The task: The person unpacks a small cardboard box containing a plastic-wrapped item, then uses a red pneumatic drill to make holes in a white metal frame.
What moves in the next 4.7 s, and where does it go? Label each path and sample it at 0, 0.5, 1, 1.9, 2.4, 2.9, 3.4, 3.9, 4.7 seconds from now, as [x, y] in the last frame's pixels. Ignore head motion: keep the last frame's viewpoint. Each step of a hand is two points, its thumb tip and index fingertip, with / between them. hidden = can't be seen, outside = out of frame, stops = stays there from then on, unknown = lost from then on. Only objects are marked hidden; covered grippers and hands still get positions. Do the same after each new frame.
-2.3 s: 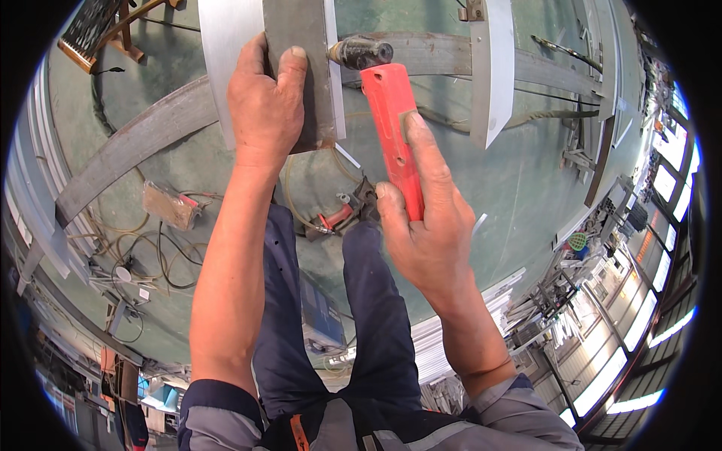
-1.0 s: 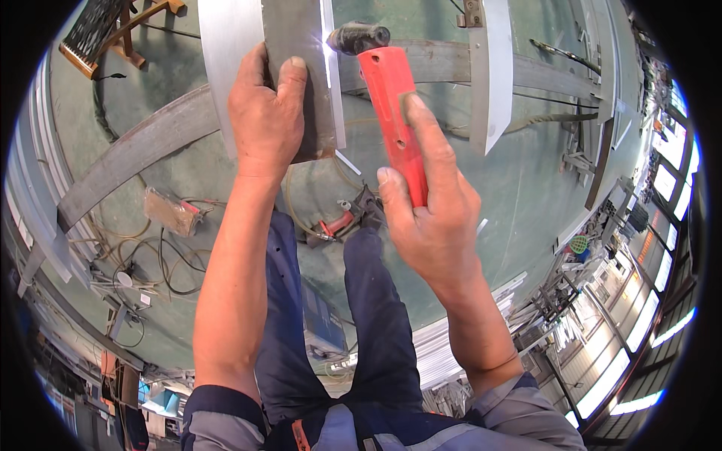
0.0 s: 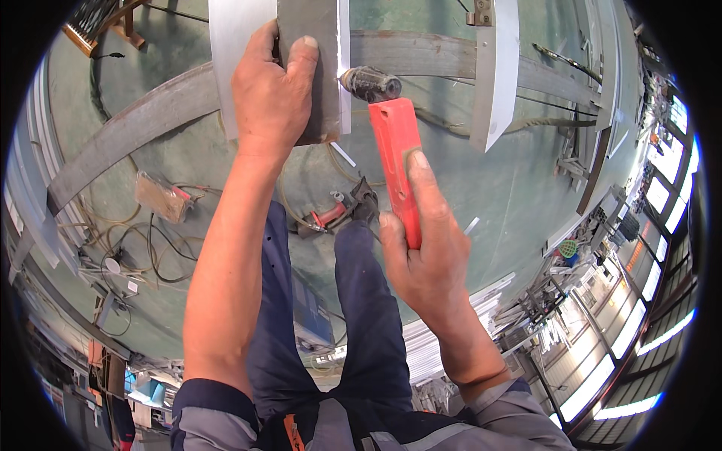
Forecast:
red-handled plasma cutting torch: [398, 151] [405, 144] [402, 140] [403, 141] [401, 149] [399, 162] [398, 175] [397, 185] [412, 127]
dark gray rectangular metal plate: [309, 56] [312, 58] [310, 59] [311, 59] [311, 57] [312, 59] [311, 59] [310, 59] [270, 51]
left hand: [311, 40]/[288, 25] [318, 31]/[293, 20] [313, 34]/[292, 24] [313, 36]/[288, 25] [314, 34]/[291, 23] [317, 35]/[297, 19] [314, 33]/[287, 20] [314, 33]/[290, 21] [262, 42]/[265, 41]
right hand: [390, 217]/[419, 158] [396, 210]/[427, 147] [396, 208]/[424, 142] [394, 208]/[423, 144] [393, 215]/[419, 155] [390, 226]/[417, 170] [389, 239]/[414, 186] [389, 246]/[415, 194] [392, 194]/[439, 135]

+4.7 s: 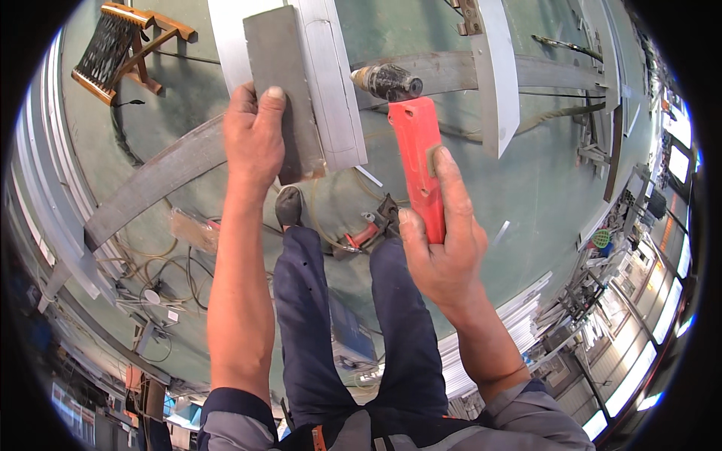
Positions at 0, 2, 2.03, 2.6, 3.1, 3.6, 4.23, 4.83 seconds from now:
red-handled plasma cutting torch: [420, 149] [365, 74] [365, 75] [363, 72] [363, 72] [367, 83] [386, 99] [405, 117]
dark gray rectangular metal plate: [283, 92] [293, 97] stops
left hand: [275, 86]/[277, 83] [289, 90]/[286, 87] [289, 91]/[286, 87] [291, 90]/[286, 85] [292, 89]/[286, 86] stops
right hand: [411, 213]/[444, 154] [379, 145]/[385, 70] [379, 145]/[384, 70] [379, 145]/[380, 71] [377, 143]/[379, 68] [381, 153]/[384, 81] unknown

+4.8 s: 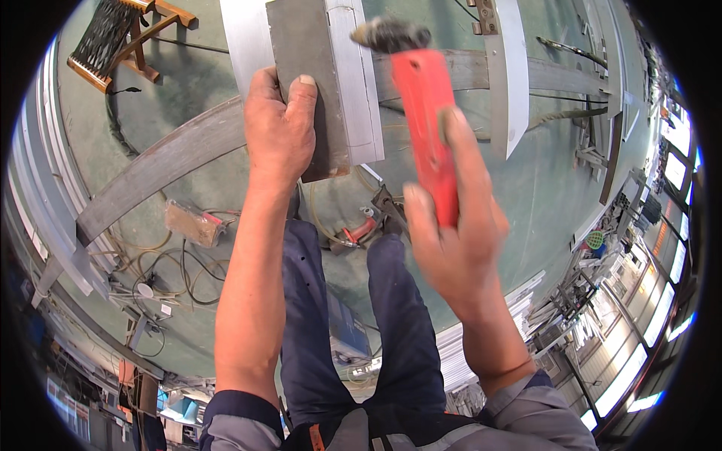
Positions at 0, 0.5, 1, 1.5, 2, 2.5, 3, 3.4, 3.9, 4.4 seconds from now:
red-handled plasma cutting torch: [429, 115] [433, 179] [420, 116] [398, 81] [398, 92] [398, 102] [405, 141] [406, 157] [410, 169] [412, 180]
right hand: [418, 187]/[448, 115] [419, 243]/[451, 185] [415, 189]/[442, 119] [401, 150]/[420, 77] unknown

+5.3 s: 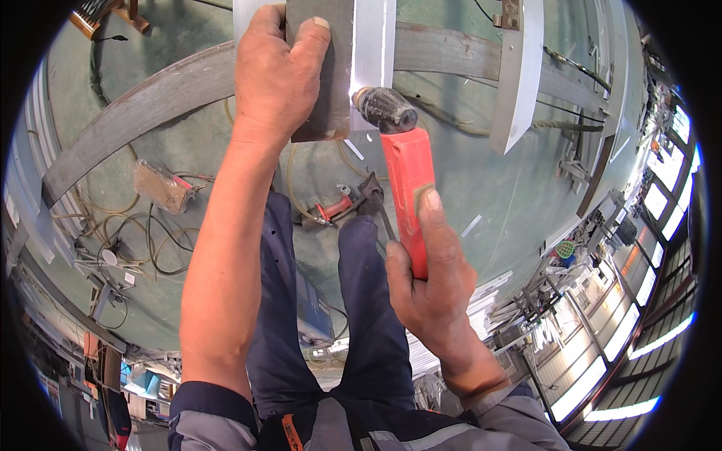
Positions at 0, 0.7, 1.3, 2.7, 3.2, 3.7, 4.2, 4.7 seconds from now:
red-handled plasma cutting torch: [411, 180] [409, 190] [461, 179] [413, 63] [410, 63] [412, 64] [412, 61] [404, 58]
dark gray rectangular metal plate: [319, 48] [318, 48] [283, 46] [161, 107] stops
left hand: [321, 20]/[302, 18] [320, 19]/[301, 16] [266, 33]/[251, 34] [358, 109]/[303, 82] [370, 107]/[305, 79] [375, 107]/[306, 78] [375, 103]/[306, 77] [370, 102]/[309, 78]
right hand: [399, 248]/[430, 190] [398, 255]/[429, 199] [423, 246]/[492, 199] [372, 124]/[438, 73] [374, 127]/[440, 76] [375, 128]/[439, 77] [377, 124]/[439, 72] [368, 122]/[433, 69]

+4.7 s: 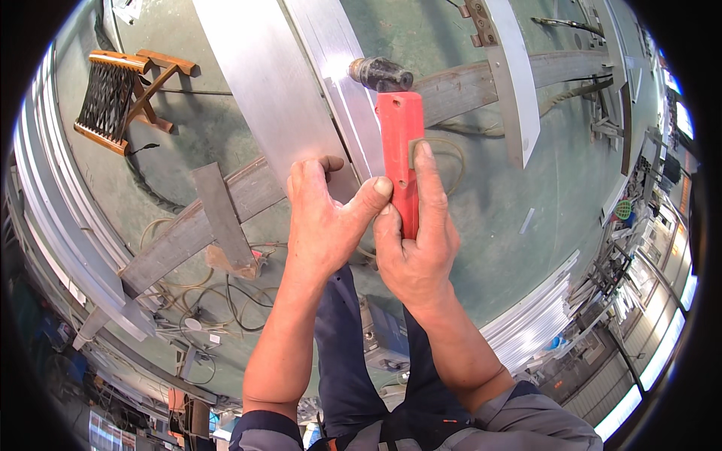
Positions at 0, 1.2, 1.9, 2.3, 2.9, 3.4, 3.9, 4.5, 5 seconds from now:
red-handled plasma cutting torch: [402, 143] [398, 145] [438, 167] [441, 231] [443, 250] [444, 250] [444, 252] [438, 255] [431, 257]
left hand: [389, 184]/[336, 167] [391, 187]/[336, 166] [413, 215]/[344, 173] [429, 269]/[385, 239] [440, 283]/[442, 266] [443, 284]/[444, 268] [444, 286]/[444, 267] [438, 292]/[438, 270] [435, 294]/[433, 268]
right hand: [391, 204]/[426, 149] [396, 207]/[422, 151] [419, 231]/[459, 179] [432, 276]/[464, 234] [439, 293]/[465, 253] [440, 292]/[465, 253] [440, 296]/[461, 257] [435, 298]/[457, 261] [428, 299]/[451, 263]

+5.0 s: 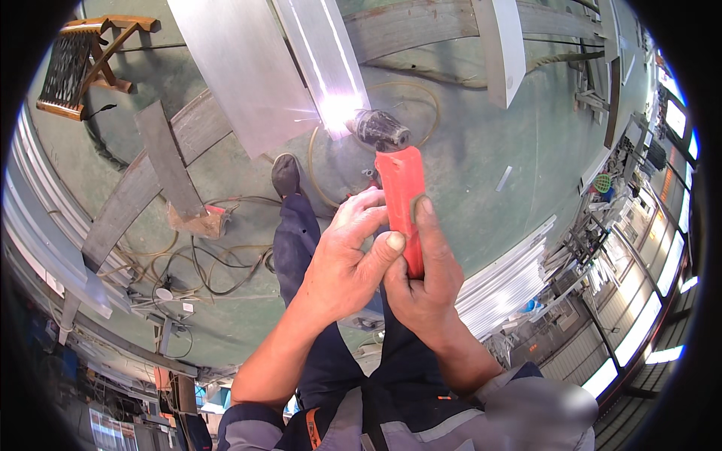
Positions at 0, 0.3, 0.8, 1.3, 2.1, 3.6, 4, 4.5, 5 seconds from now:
red-handled plasma cutting torch: [403, 194] [401, 193] [475, 180] [363, 23] [470, 193] [429, 345] [415, 377] [429, 414] outside
left hand: [408, 238]/[405, 209] [406, 238]/[404, 208] [360, 254]/[349, 224] [339, 311]/[319, 291] [316, 299]/[306, 288] [438, 356]/[430, 347] [431, 377]/[432, 370] [441, 408]/[445, 407] [488, 442]/[482, 444]
right hand: [400, 245]/[427, 199] [399, 246]/[426, 198] [432, 241]/[495, 192] [373, 100]/[409, 29] [466, 213]/[474, 202] [460, 346]/[448, 330] [487, 315]/[482, 305] [514, 291]/[504, 279] [452, 345]/[443, 323]

